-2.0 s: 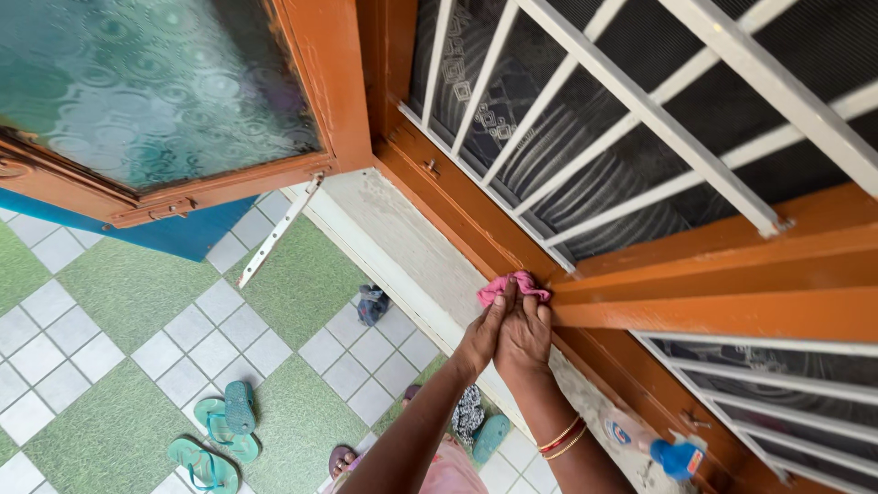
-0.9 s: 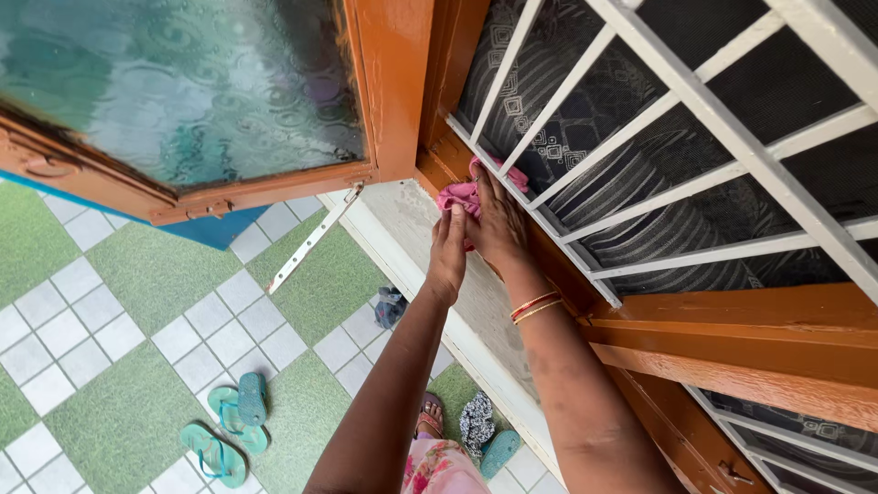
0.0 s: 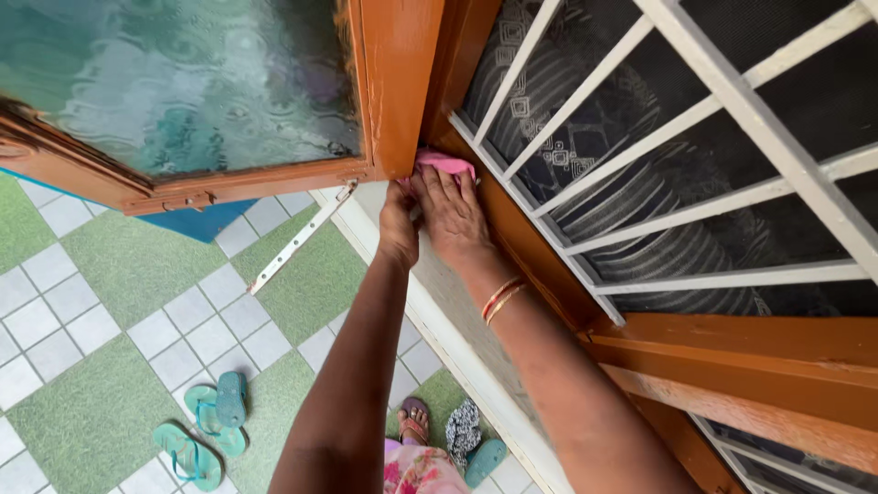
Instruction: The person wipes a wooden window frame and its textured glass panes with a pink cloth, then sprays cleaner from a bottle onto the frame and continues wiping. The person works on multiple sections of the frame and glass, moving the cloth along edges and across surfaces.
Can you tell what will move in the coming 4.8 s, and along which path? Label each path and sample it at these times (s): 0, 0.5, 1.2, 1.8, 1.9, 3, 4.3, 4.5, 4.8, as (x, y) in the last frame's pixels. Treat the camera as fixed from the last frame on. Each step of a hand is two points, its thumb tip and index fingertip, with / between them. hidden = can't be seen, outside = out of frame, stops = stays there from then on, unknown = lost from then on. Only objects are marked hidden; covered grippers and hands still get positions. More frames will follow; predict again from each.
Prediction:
pink cloth: (440, 169) (545, 305) (552, 282) (505, 240) (472, 205) (481, 200) (765, 362) (842, 401) outside
left hand: (402, 180)/(416, 174) (526, 296)/(513, 295) (523, 290)/(512, 277) (449, 233)/(451, 226) (426, 218)/(428, 210) (460, 231)/(458, 225) (718, 452)/(724, 388) (767, 487)/(791, 421) outside
right hand: (431, 208)/(422, 170) (513, 337)/(524, 293) (525, 315)/(536, 278) (475, 254)/(489, 217) (454, 242)/(457, 192) (469, 211)/(500, 178) (752, 442)/(772, 392) (772, 493)/(798, 448) outside

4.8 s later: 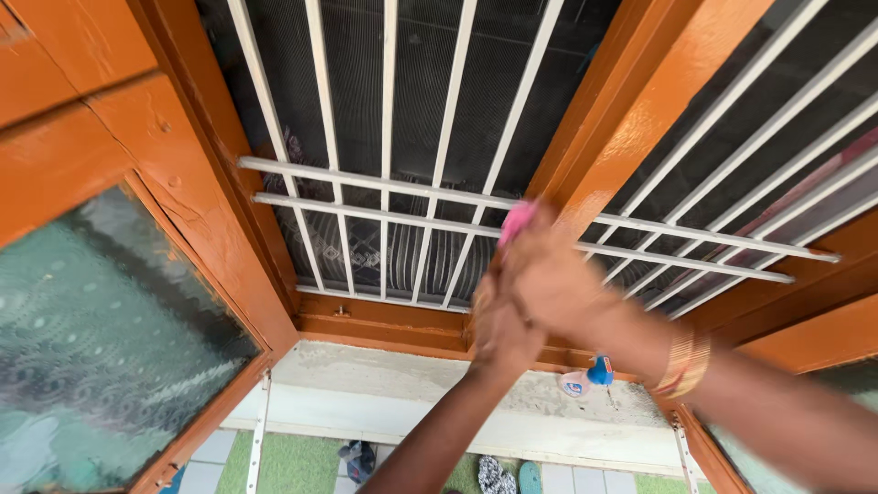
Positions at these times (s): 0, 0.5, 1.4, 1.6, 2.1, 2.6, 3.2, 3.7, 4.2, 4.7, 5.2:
pink cloth: (519, 224) (632, 35) (473, 347) (396, 308) outside (111, 115) outside hidden hidden hidden hidden
left hand: (546, 302)/(508, 250) (616, 144)/(611, 72) (467, 362)/(444, 318) (386, 330)/(364, 303) outside (122, 184)/(54, 110) (10, 48)/outside unknown
right hand: (534, 285)/(529, 265) (649, 89)/(663, 46) (473, 336)/(462, 320) (412, 306)/(407, 282) outside (105, 183)/(98, 146) (37, 70)/outside unknown

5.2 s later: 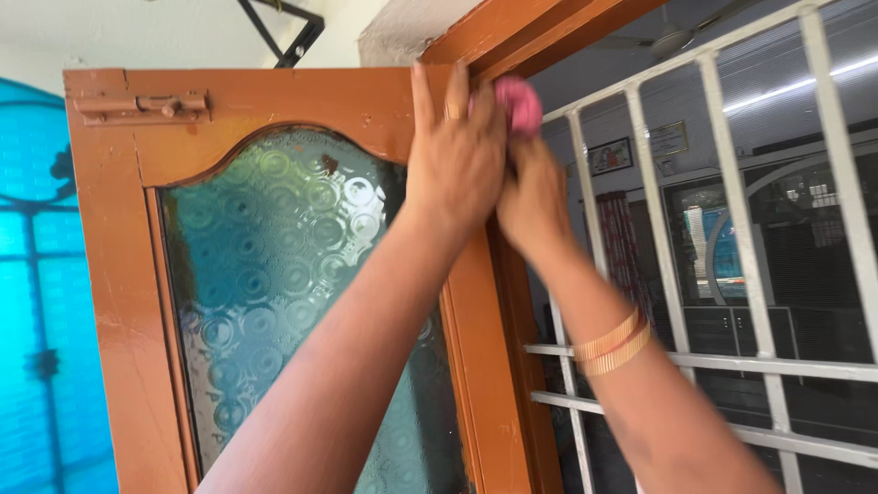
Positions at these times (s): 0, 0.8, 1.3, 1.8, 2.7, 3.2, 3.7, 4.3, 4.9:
pink cloth: (513, 106) (508, 166) (502, 181) (502, 285) outside (519, 452) outside outside outside
left hand: (496, 150)/(495, 108) (481, 194)/(483, 163) (482, 220)/(473, 190) (474, 298)/(454, 278) outside/(498, 485) (487, 467)/(479, 443) outside outside outside
right hand: (502, 165)/(502, 147) (494, 216)/(501, 186) (461, 212)/(473, 177) (491, 343)/(472, 301) outside (471, 481)/(485, 445) outside outside outside

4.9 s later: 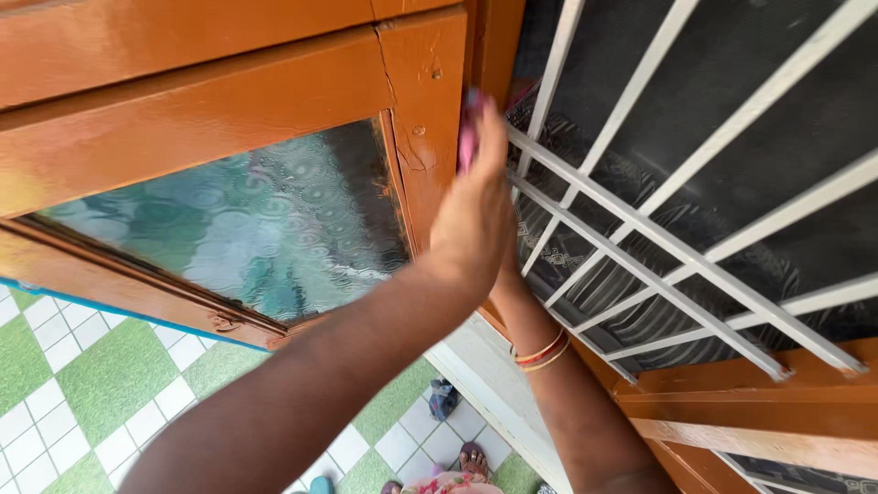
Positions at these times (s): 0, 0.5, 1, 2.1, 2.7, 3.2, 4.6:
pink cloth: (471, 134) (463, 264) (475, 158) (185, 78) hidden hidden hidden
left hand: (470, 219)/(474, 170) (452, 291)/(461, 264) (468, 253)/(475, 189) (244, 236)/(150, 78) unknown
right hand: (453, 209)/(467, 180) (465, 264)/(457, 255) (486, 180)/(470, 169) (313, 156)/outside unknown

